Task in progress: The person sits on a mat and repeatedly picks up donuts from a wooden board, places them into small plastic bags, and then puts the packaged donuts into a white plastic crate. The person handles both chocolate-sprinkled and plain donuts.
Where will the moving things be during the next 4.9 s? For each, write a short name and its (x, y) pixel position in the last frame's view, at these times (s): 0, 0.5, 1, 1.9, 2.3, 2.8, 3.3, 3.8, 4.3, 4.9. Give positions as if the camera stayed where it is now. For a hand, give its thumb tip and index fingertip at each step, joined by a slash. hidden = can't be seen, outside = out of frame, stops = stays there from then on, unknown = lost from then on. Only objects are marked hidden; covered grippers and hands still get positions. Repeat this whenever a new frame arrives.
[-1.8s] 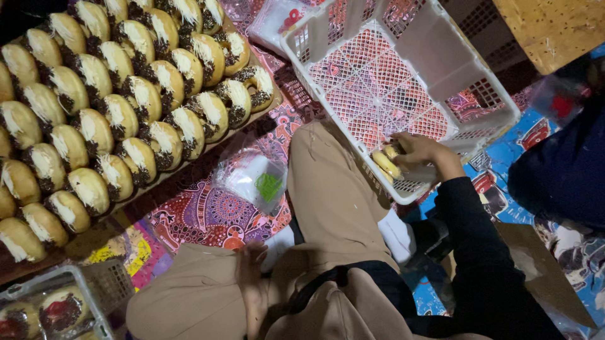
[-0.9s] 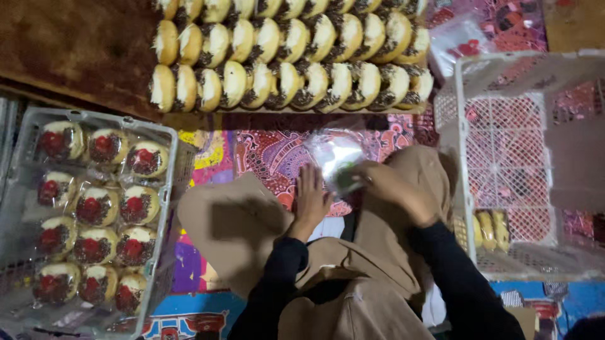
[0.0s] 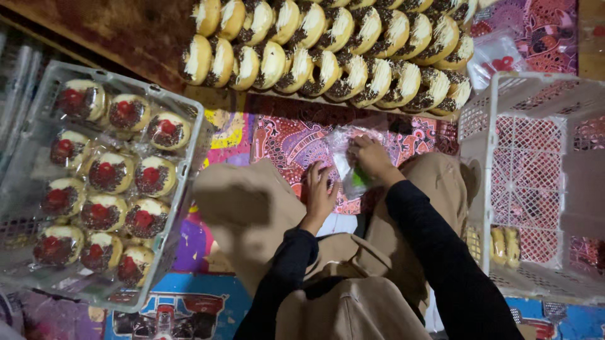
chocolate and cheese donut: (197, 59) (197, 59) (197, 59) (291, 157) (304, 165) (314, 166) (327, 174) (333, 172) (365, 244) (359, 245)
clear bag with green logo: (354, 165) (370, 163) (174, 172) (272, 155) (299, 159) (311, 162) (323, 170) (331, 169) (365, 239) (359, 243)
left hand: (339, 182)/(332, 167) (388, 195)/(399, 177) (153, 180)/(153, 162) (223, 175)/(240, 137) (267, 164)/(283, 122) (289, 169)/(314, 132) (301, 171)/(327, 145) (306, 164)/(330, 152) (359, 217)/(363, 219) (347, 224)/(341, 228)
right hand: (358, 160)/(352, 152) (375, 184)/(365, 161) (197, 110)/(219, 70) (281, 184)/(296, 138) (310, 206)/(328, 146) (353, 199)/(372, 175) (330, 202)/(388, 120) (363, 212)/(350, 206) (371, 212)/(373, 197) (375, 227)/(362, 212)

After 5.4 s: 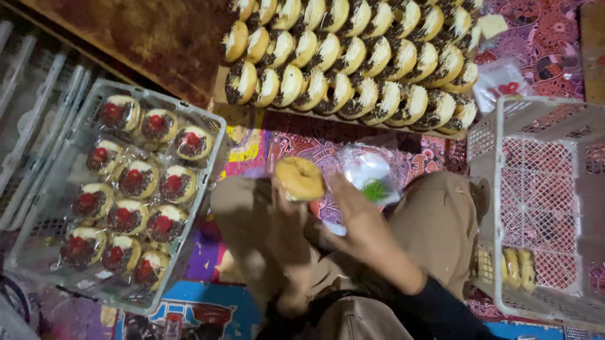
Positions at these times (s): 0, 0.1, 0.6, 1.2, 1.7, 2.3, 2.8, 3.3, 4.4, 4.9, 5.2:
chocolate and cheese donut: (299, 178) (315, 185) (301, 231) (267, 215) (311, 168) stops
chocolate and cheese donut: (240, 83) (240, 83) (240, 83) (240, 83) (240, 83) (240, 83) (240, 83) (227, 81) (315, 172) (364, 239) (364, 255)
clear bag with green logo: (299, 179) (315, 186) (301, 235) (267, 215) (311, 168) stops
clear bag with green logo: hidden hidden hidden (364, 183) (358, 181) (364, 180) (274, 155) (189, 157) (310, 167) (363, 235) (365, 251)
left hand: (316, 222)/(300, 200) (345, 247)/(330, 222) (281, 206)/(287, 206) (253, 227)/(248, 228) (294, 171)/(293, 169) (365, 182)/(373, 184) (298, 164)/(303, 151) (163, 172)/(178, 153) (291, 174)/(303, 138) (354, 224)/(351, 219) (352, 222)/(344, 228)
right hand: (339, 206)/(341, 184) (323, 208)/(334, 179) (319, 204)/(315, 207) (290, 217)/(292, 223) (359, 175)/(360, 169) (372, 201)/(366, 191) (276, 207)/(269, 176) (234, 108)/(240, 62) (335, 201)/(353, 166) (354, 206)/(353, 196) (362, 225)/(347, 205)

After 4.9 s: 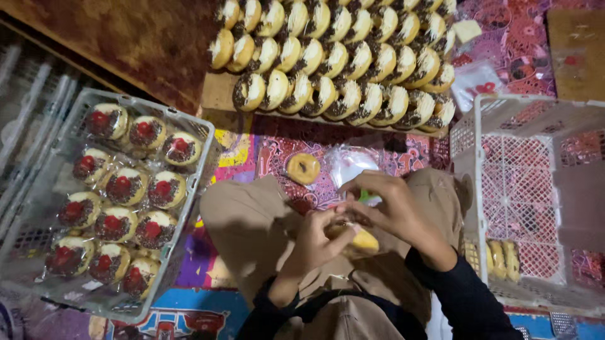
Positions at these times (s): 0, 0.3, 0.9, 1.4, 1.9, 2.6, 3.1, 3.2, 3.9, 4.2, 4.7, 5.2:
chocolate and cheese donut: (355, 238) (356, 254) (283, 181) (301, 229) (259, 211) (307, 163) stops
clear bag with green logo: (354, 234) (356, 250) (283, 182) (301, 234) (259, 211) (307, 163) stops
clear bag with green logo: hidden hidden hidden hidden (358, 178) (351, 180) (357, 179) (360, 185) (353, 192) (341, 184) (239, 164) (199, 147)
left hand: (346, 223)/(344, 219) (344, 222)/(337, 229) (283, 200)/(254, 179) (278, 203)/(285, 205) (244, 222)/(244, 222) (289, 170)/(280, 164) (338, 180)/(334, 178) (351, 181)/(352, 190) (335, 183)/(348, 183) (366, 199)/(373, 191) (239, 154)/(254, 147) (167, 166)/(204, 134)
right hand: (345, 206)/(344, 195) (353, 224)/(337, 205) (350, 201)/(351, 187) (316, 193)/(306, 207) (280, 213)/(281, 219) (353, 176)/(352, 168) (362, 185)/(362, 180) (367, 200)/(363, 191) (358, 209)/(356, 200) (354, 218)/(348, 210) (261, 211)/(245, 179) (245, 113)/(262, 76)

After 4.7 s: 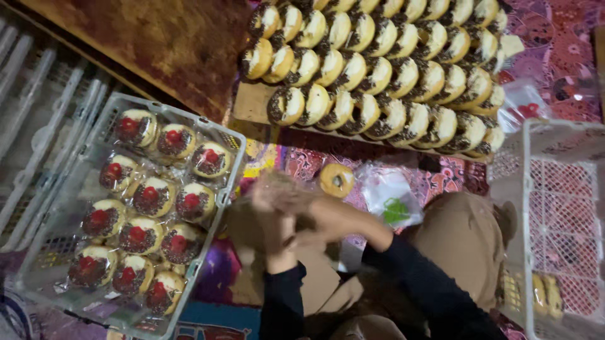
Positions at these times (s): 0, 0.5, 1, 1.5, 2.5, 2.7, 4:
chocolate and cheese donut: (286, 105) (279, 110) (320, 190) (358, 203) (334, 187) (347, 192) (314, 212)
clear bag with green logo: (276, 194) (229, 169) (294, 182) (322, 191) (326, 183) (342, 188) (315, 213)
left hand: (269, 177)/(283, 168) (192, 183)/(230, 151) (264, 196)/(293, 159) (295, 203)/(307, 168) (323, 190)/(337, 160) (329, 199)/(339, 180) (326, 236)/(310, 213)
right hand: (292, 240)/(276, 204) (276, 133)/(296, 96) (320, 216)/(341, 185) (354, 226)/(386, 209) (359, 224)/(377, 201) (369, 236)/(369, 231) (377, 245)/(379, 218)

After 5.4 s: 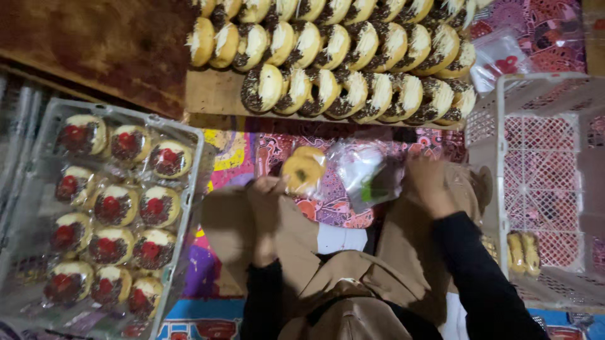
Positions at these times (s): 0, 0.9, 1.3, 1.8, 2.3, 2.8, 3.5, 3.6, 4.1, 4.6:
chocolate and cheese donut: (302, 174) (316, 151) stops
chocolate and cheese donut: (263, 89) (263, 89) (263, 89) (260, 75) (252, 160) (248, 191) (268, 204) (279, 205) (353, 276) (351, 276)
clear bag with green logo: (302, 174) (316, 151) stops
clear bag with green logo: (367, 175) (373, 181) (320, 182) (209, 178) (219, 166) (225, 181) (260, 194) (270, 196) (352, 255) (349, 259)
left hand: (282, 180)/(279, 185) (368, 185)/(371, 180) (297, 179)/(300, 149) (179, 173)/(191, 153) (199, 158)/(223, 134) (216, 190)/(229, 134) (278, 219)/(285, 156) (294, 217)/(308, 166) (347, 248)/(342, 240) (330, 241)/(328, 231)
right hand: (382, 178)/(380, 175) (374, 197)/(366, 184) (324, 214)/(312, 192) (268, 105)/(281, 48) (279, 183)/(285, 140) (272, 216)/(273, 161) (322, 227)/(325, 191) (335, 231)/(351, 224) (341, 227)/(339, 215) (363, 227)/(352, 214)

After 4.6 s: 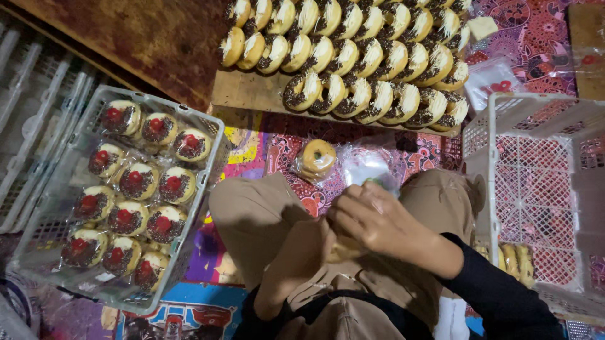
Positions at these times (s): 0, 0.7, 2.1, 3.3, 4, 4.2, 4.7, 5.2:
chocolate and cheese donut: (312, 171) (312, 171) (312, 185) (585, 285) (563, 270) (557, 266) stops
chocolate and cheese donut: (315, 163) (315, 163) (313, 179) outside (581, 272) (574, 267) stops
chocolate and cheese donut: (319, 155) (319, 155) (315, 170) outside (602, 274) (592, 269) stops
chocolate and cheese donut: (344, 246) (311, 226) (317, 163) outside outside hidden hidden hidden
clear bag with green logo: (312, 171) (312, 171) (312, 185) (585, 285) (563, 270) (557, 266) stops
clear bag with green logo: (315, 163) (315, 163) (313, 179) outside (581, 272) (574, 267) stops
clear bag with green logo: (319, 155) (319, 155) (315, 170) outside (602, 274) (592, 269) stops
clear bag with green logo: (344, 244) (316, 233) (316, 166) outside outside hidden hidden hidden
left hand: (328, 228)/(327, 220) (282, 211)/(283, 206) (303, 165)/(279, 154) (422, 219)/(413, 180) (303, 217)/(299, 202) (298, 223)/(290, 210) (326, 211)/(320, 197) (377, 202)/(371, 173)
right hand: (357, 216)/(348, 203) (316, 227)/(319, 202) (326, 169)/(333, 173) (570, 284)/outside (546, 242)/(577, 234) (388, 195)/(387, 187) (367, 181)/(366, 178) (357, 193)/(356, 170)

